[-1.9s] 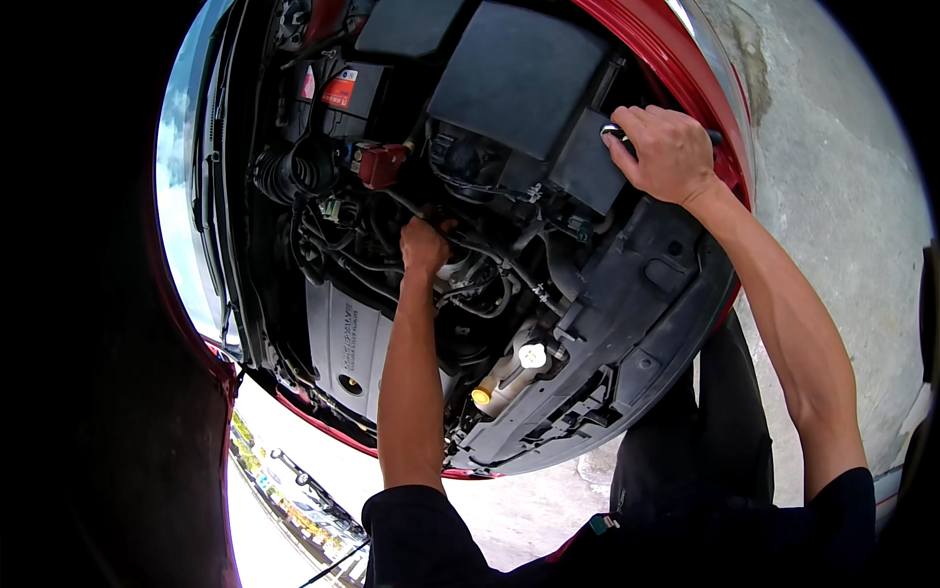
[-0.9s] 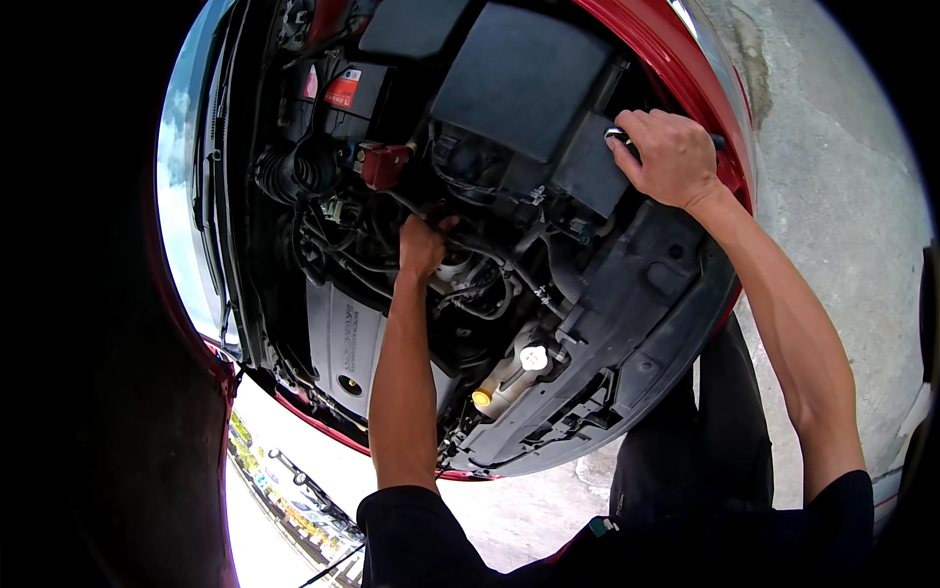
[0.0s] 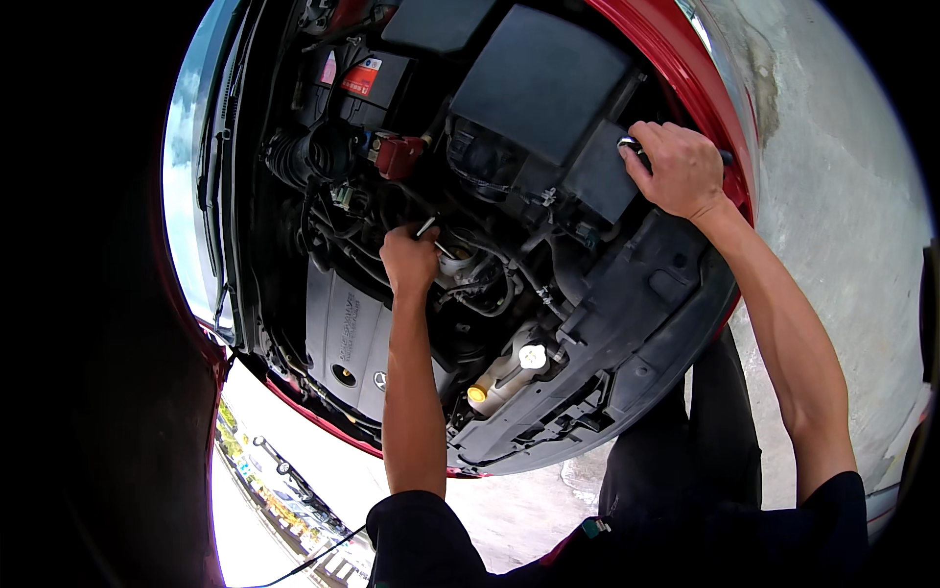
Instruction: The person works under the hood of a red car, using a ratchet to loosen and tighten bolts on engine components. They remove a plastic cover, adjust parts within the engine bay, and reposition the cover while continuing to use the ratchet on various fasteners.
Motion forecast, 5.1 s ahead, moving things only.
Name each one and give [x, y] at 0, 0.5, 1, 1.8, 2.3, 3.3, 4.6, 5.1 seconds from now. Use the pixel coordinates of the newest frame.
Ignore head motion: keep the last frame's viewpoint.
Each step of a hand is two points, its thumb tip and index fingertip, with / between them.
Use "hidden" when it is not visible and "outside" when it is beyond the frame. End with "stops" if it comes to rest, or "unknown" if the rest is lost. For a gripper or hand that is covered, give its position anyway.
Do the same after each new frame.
chrome ratchet with black handle: [637, 147] [639, 141] [652, 143] [654, 126] [652, 130] [611, 389] [518, 236] [495, 221]
chrome socket extension bar: [425, 228] [488, 367] [579, 372] [210, 180] [191, 173] [583, 385] [492, 223] [481, 234]
long thin metal bolt: [444, 250] [520, 379] [613, 374] hidden hidden hidden hidden hidden
left hand: [430, 231]/[422, 230] [498, 367]/[500, 361] [585, 373]/[585, 362] [212, 174]/[215, 177] [196, 165]/[205, 163] [583, 389]/[572, 374] [531, 294]/[507, 276] [443, 271]/[449, 261]
right hand: [632, 146]/[645, 141] [625, 140]/[636, 128] [642, 139]/[652, 129] [657, 131]/[658, 111] [655, 133]/[659, 115] [598, 359]/[580, 362] [514, 253]/[528, 258] [502, 227]/[490, 210]

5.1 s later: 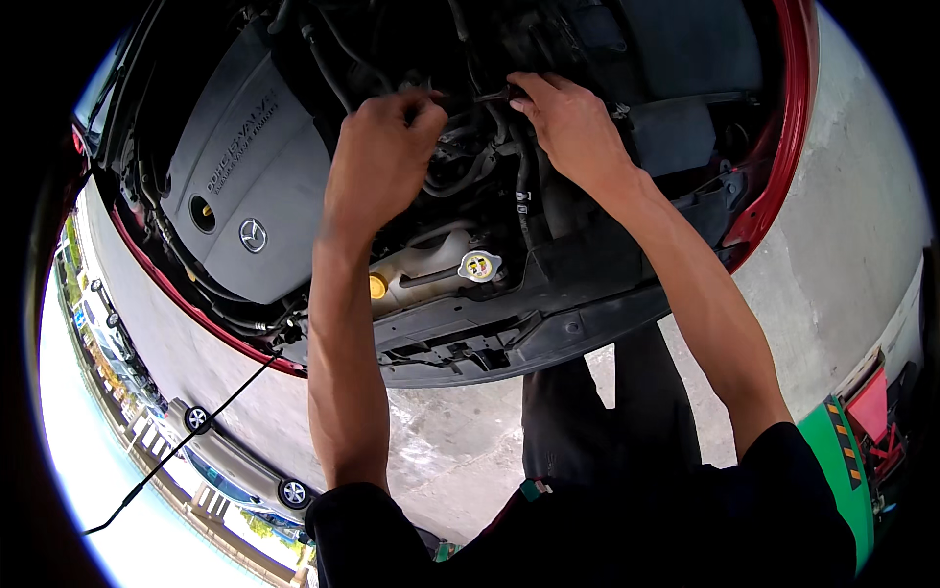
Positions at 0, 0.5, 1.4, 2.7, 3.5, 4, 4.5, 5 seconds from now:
chrome ratchet with black handle: [517, 94] [501, 96] [384, 121] [474, 95] [485, 96] [487, 101] [484, 97] [483, 94]
chrome socket extension bar: [489, 97] [477, 96] hidden [484, 118] hidden hidden hidden hidden
left hand: [436, 110]/[437, 105] [424, 78]/[421, 80] [365, 136]/[361, 153] [453, 91]/[436, 84] [454, 63]/[430, 63] [454, 74]/[433, 65] [446, 88]/[427, 56] [452, 88]/[407, 86]
right hand: [521, 104]/[518, 79] [503, 102]/[499, 91] [469, 92]/[433, 64] [497, 119]/[502, 98] [495, 112]/[499, 90] [492, 115]/[499, 94] [488, 109]/[488, 93] [479, 97]/[495, 76]

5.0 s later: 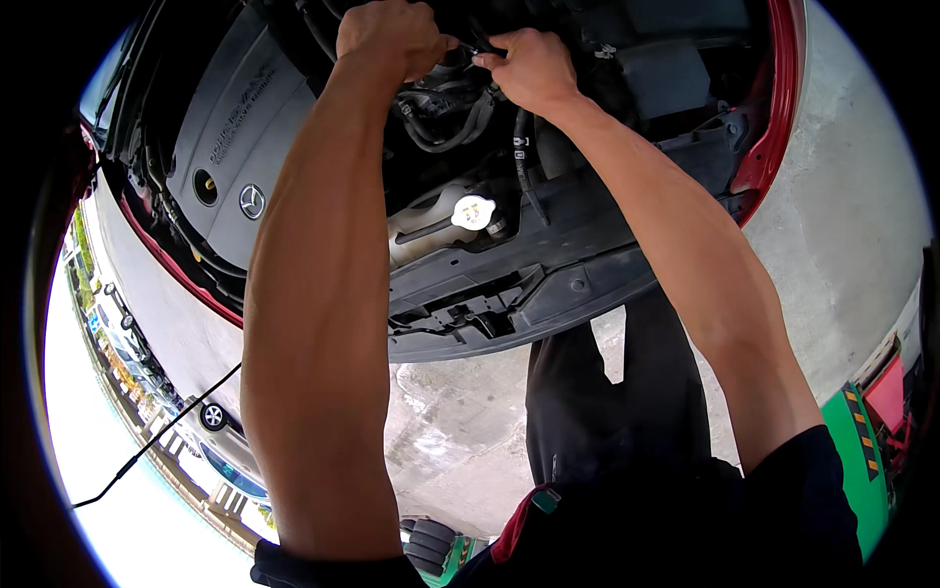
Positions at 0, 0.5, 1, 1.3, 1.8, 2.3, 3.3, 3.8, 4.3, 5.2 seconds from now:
chrome ratchet with black handle: [479, 49] [489, 57] [472, 57] [489, 74] [467, 75] [472, 76] [529, 230] [478, 107] [407, 56] [374, 237]
chrome socket extension bar: hidden hidden hidden hidden hidden hidden hidden [513, 30] [475, 46] [485, 67]
left hand: [447, 42]/[404, 44] [479, 87]/[454, 81] [432, 91]/[429, 78] [474, 117]/[467, 111] [466, 101]/[439, 73] [476, 83]/[462, 83] [516, 222]/[539, 255] [498, 102]/[484, 93] [450, 46]/[445, 55] [387, 219]/[387, 219]
right hand: [475, 52]/[491, 34] [484, 67]/[484, 43] [481, 73]/[473, 44] [489, 72]/[478, 32] [485, 89]/[473, 32] [489, 88]/[472, 36] [556, 226]/[544, 204] [523, 33]/[519, 21] [493, 44]/[489, 37] [505, 59]/[499, 55]

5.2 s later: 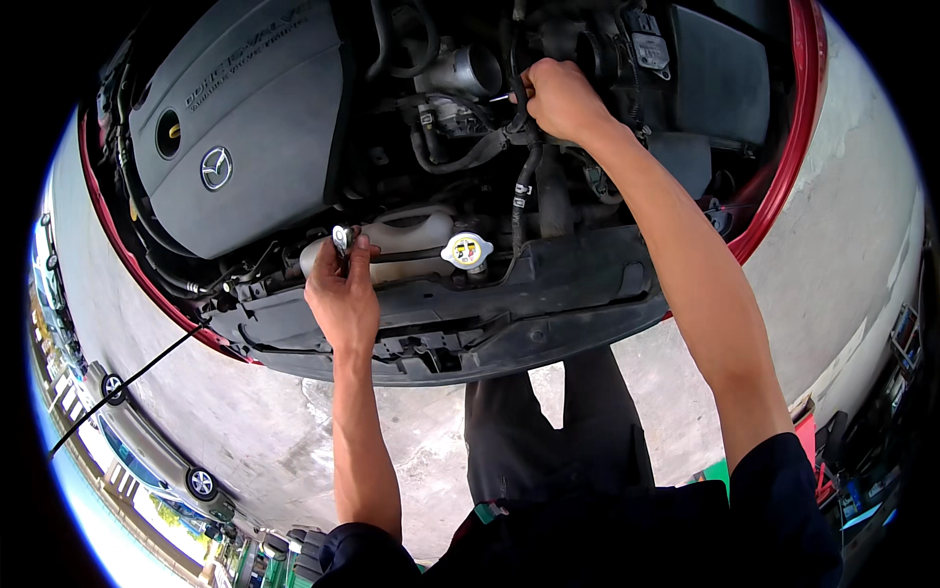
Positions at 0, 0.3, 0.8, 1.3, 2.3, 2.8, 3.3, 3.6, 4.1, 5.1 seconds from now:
chrome ratchet with black handle: [342, 250] [356, 258] [357, 258] [358, 272] [455, 368] [265, 335] [307, 341] [330, 349] [308, 347] [270, 267]
chrome socket extension bar: [502, 98] [500, 95] [500, 93] [504, 92] [522, 92] [528, 91] [527, 89] [530, 87] [538, 85] [528, 87]
left hand: [364, 234]/[360, 232] [373, 244]/[366, 241] [373, 246]/[368, 246] [377, 256]/[372, 249] [465, 360]/[458, 352] [271, 315]/[281, 316] [311, 324]/[316, 323] [335, 333]/[338, 331] [311, 328]/[316, 327] [271, 257]/[269, 267]
right hand: [526, 98]/[521, 92] [531, 94]/[523, 89] [523, 88]/[516, 84] [531, 92]/[521, 82] [530, 94]/[536, 94] [528, 94]/[547, 93] [525, 90]/[551, 100] [533, 90]/[552, 88] [537, 87]/[554, 87] [524, 86]/[545, 95]

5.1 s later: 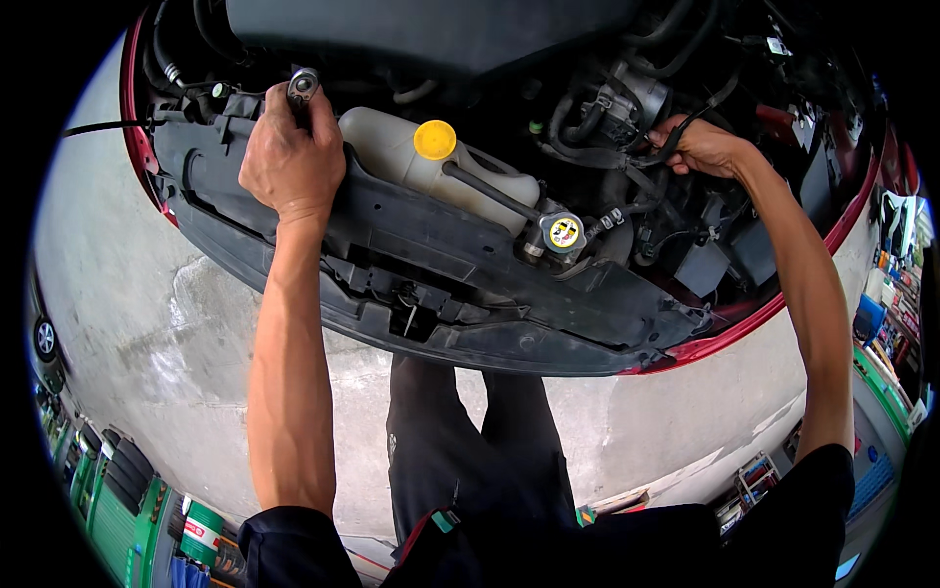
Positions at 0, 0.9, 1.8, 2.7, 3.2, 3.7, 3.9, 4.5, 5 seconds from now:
chrome ratchet with black handle: [301, 97] [271, 94] [338, 99] [329, 114] [331, 111] [332, 108] [330, 110] [325, 112] [318, 109]
left hand: [315, 88]/[298, 97] [301, 83]/[271, 92] [338, 101]/[324, 99] [335, 112]/[318, 105] [335, 112]/[319, 104] [334, 109]/[320, 102] [333, 112]/[317, 104] [330, 108]/[318, 104] [318, 105]/[307, 98]
right hand: [646, 136]/[649, 153] [638, 132]/[645, 145] [659, 153]/[663, 162] [647, 153]/[650, 166] [648, 158]/[651, 163] [647, 161]/[650, 162] [646, 156]/[647, 166] [645, 160]/[647, 162] [638, 153]/[642, 159]

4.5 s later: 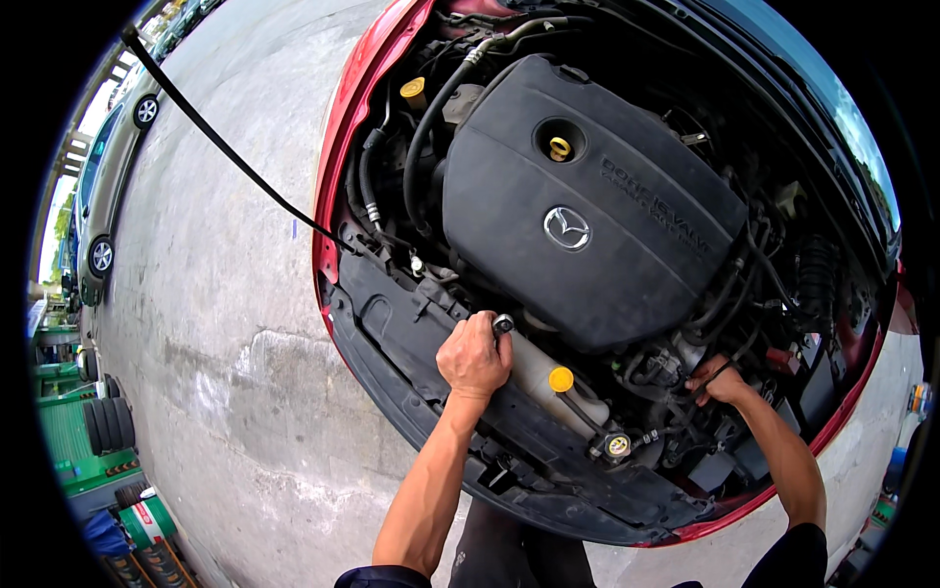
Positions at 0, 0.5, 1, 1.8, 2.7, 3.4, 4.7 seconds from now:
chrome ratchet with black handle: [499, 326] [494, 322] [486, 321] [485, 319] [481, 314] [477, 315] [462, 309]
left hand: [503, 325]/[497, 319] [495, 318]/[490, 311] [492, 316]/[486, 309] [492, 314]/[484, 310] [493, 309]/[478, 307] [492, 309]/[475, 304] [483, 305]/[455, 293]

